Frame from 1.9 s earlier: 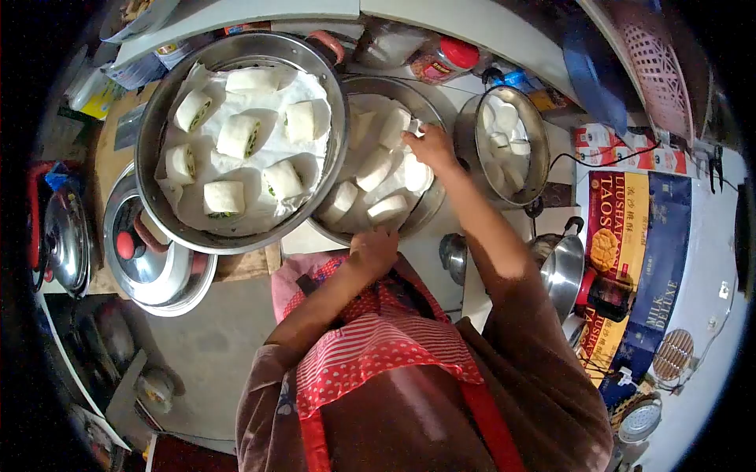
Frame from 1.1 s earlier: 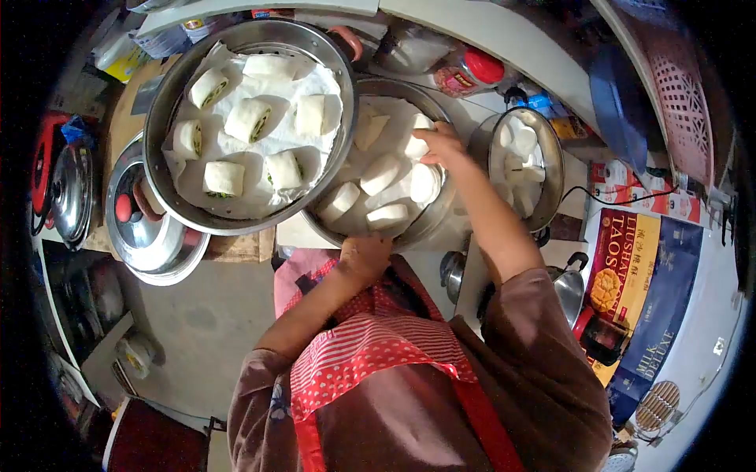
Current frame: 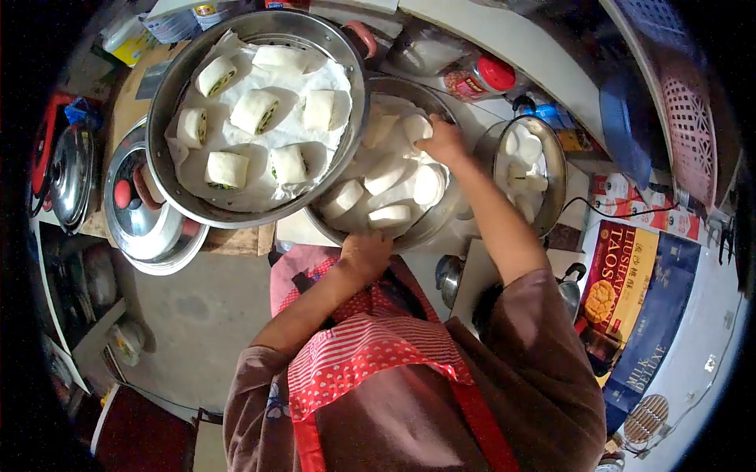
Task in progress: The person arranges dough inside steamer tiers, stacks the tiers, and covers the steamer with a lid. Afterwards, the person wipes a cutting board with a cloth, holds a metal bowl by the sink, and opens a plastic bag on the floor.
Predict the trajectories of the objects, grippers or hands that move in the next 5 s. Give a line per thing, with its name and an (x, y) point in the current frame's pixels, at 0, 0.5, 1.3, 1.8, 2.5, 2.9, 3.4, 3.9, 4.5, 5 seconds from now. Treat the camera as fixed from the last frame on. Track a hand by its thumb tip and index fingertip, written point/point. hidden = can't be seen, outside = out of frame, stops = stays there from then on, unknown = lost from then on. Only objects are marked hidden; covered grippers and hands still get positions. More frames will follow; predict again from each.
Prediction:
white oval dough bun: (428, 185) (428, 185) (427, 190) (424, 189) (432, 190) (438, 187) (452, 194) (438, 196) (429, 172) (423, 170)
left hand: (385, 255)/(383, 243) (383, 264)/(380, 248) (389, 266)/(387, 244) (390, 263)/(385, 246) (430, 213)/(427, 178) (426, 194)/(421, 171) (445, 190)/(439, 182) (417, 177)/(403, 177) (373, 249)/(375, 223) (375, 247)/(377, 219)
right hand: (417, 143)/(432, 121) (430, 157)/(443, 135) (424, 203)/(416, 172) (425, 199)/(415, 167) (438, 188)/(434, 173) (443, 204)/(440, 161) (456, 220)/(449, 186) (428, 210)/(431, 194) (411, 179)/(438, 184) (407, 183)/(429, 165)

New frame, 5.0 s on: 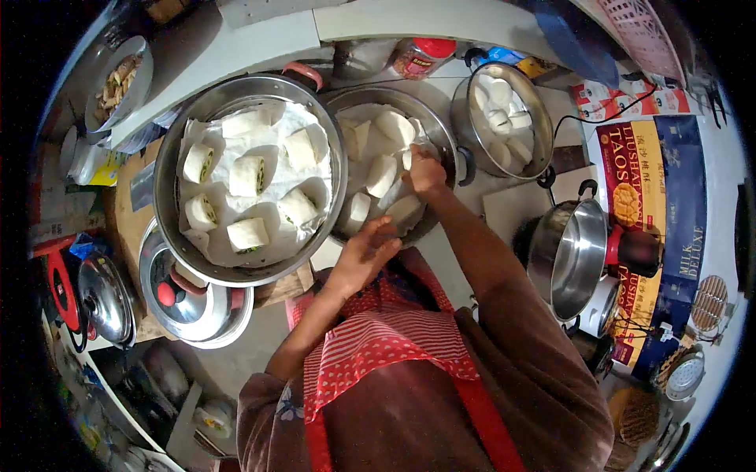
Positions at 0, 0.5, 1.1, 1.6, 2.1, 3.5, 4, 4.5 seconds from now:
white oval dough bun: (412, 157) (417, 158) (427, 160) (416, 175) stops
left hand: (397, 244)/(389, 220) (402, 244)/(395, 221) (405, 245)/(398, 223) (410, 236)/(397, 218) (420, 233)/(405, 216) (404, 240)/(391, 222) (389, 251)/(374, 236) (373, 266)/(359, 247)
right hand: (404, 174)/(416, 149) (406, 172)/(422, 142) (427, 167)/(421, 144) (420, 180)/(406, 182) (434, 171)/(411, 167) (457, 152)/(446, 127) (438, 168)/(435, 152) (387, 194)/(380, 161)

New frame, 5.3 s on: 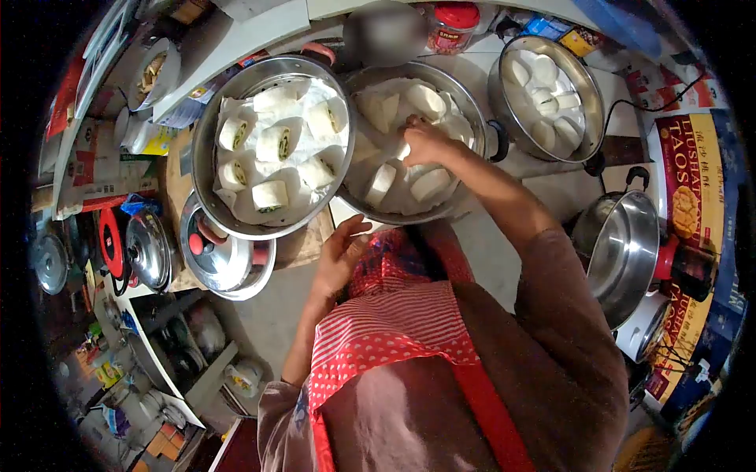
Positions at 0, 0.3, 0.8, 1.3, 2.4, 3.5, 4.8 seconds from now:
left hand: (365, 239)/(362, 219) (369, 238)/(366, 217) (366, 238)/(364, 218) (362, 242)/(360, 222) (387, 238)/(379, 221) (365, 232)/(364, 213) (369, 224)/(367, 205)
right hand: (412, 164)/(407, 142) (418, 162)/(406, 141) (426, 123)/(428, 113) (416, 144)/(399, 119) (404, 154)/(399, 123) (406, 138)/(415, 111) (421, 134)/(432, 112)

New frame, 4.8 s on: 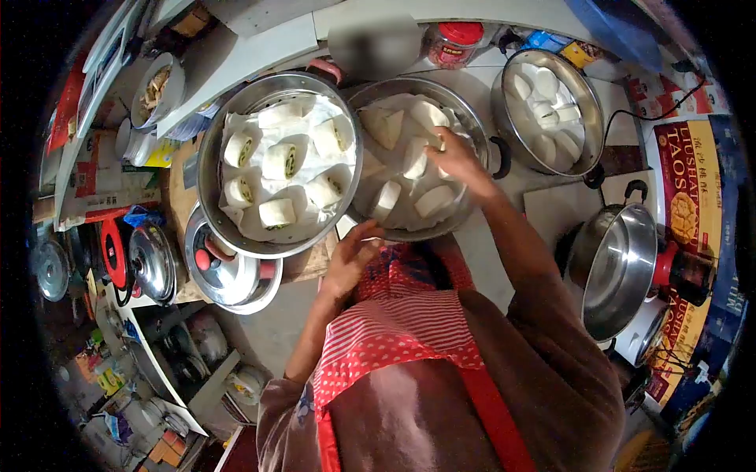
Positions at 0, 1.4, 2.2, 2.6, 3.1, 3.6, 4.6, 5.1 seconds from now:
steel steamer tier with red handles holding scallion rolls: (280, 164) (280, 164) (280, 164) (280, 164) (280, 164) (278, 165) (279, 163) (291, 180)
left hand: (377, 243)/(374, 224) (384, 250)/(381, 232) (384, 243)/(380, 226) (388, 245)/(383, 229) (370, 253)/(362, 244) (264, 255)/(287, 234) (274, 244)/(279, 223) (277, 275)/(283, 252)
right hand: (425, 151)/(436, 129) (409, 160)/(423, 138) (461, 182)/(464, 185) (464, 184)/(465, 185) (475, 175)/(482, 145) (466, 193)/(464, 175) (417, 260)/(424, 239) (436, 255)/(443, 232)

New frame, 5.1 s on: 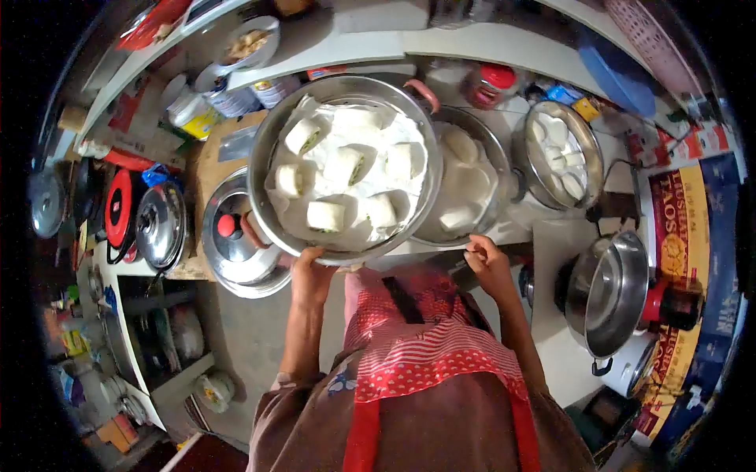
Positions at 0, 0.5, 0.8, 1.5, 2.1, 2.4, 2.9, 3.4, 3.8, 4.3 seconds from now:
steel steamer tier with red handles holding scallion rolls: (345, 170) (344, 199) (331, 202) (305, 200) (292, 205) (291, 209) (295, 209) (295, 219) (293, 216) (292, 213)
steel steamer tier with black handles holding oval and triangular buns: (452, 176) (452, 176) (452, 176) (454, 171) (472, 190) (503, 211) (581, 264) (581, 327) stops
left hand: (317, 251)/(323, 233) (316, 297)/(315, 272) (316, 301)/(312, 273) (308, 289)/(298, 269) (294, 289)/(288, 266) (282, 288)/(288, 269) (273, 291)/(285, 266) (264, 299)/(278, 268) (262, 287)/(278, 263) (264, 281)/(279, 259)
right hand: (467, 255)/(473, 238) (508, 243)/(497, 246) (508, 236)/(497, 242) (484, 212)/(487, 211) (504, 242)/(501, 234) (543, 279)/(537, 275) (585, 360)/(581, 349) (555, 408)/(551, 397) (542, 407)/(539, 392) (535, 404)/(528, 393)

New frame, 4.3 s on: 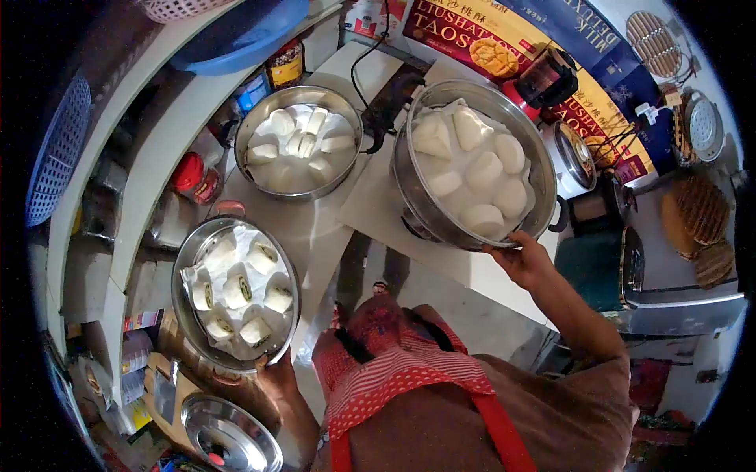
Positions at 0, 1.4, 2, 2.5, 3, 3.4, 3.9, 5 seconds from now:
steel steamer tier with black handles holding a ring of buns: (299, 142) (299, 142) (299, 140) (294, 152) (271, 212) (239, 301) (323, 186) (528, 138)
left hand: (263, 358)/(260, 338) (256, 357)/(254, 342) (263, 361)/(270, 358) (247, 247)/(236, 238) (234, 285)/(217, 260) (226, 393)/(199, 367) (192, 340)/(162, 286) (457, 103)/(454, 87)
right hand: (511, 234)/(501, 238) (364, 200)/(361, 213) (334, 163)/(335, 174) (341, 190)/(335, 195) (344, 236)/(344, 234) (336, 309)/(340, 284) (468, 289)/(478, 196) (569, 208)/(576, 195)

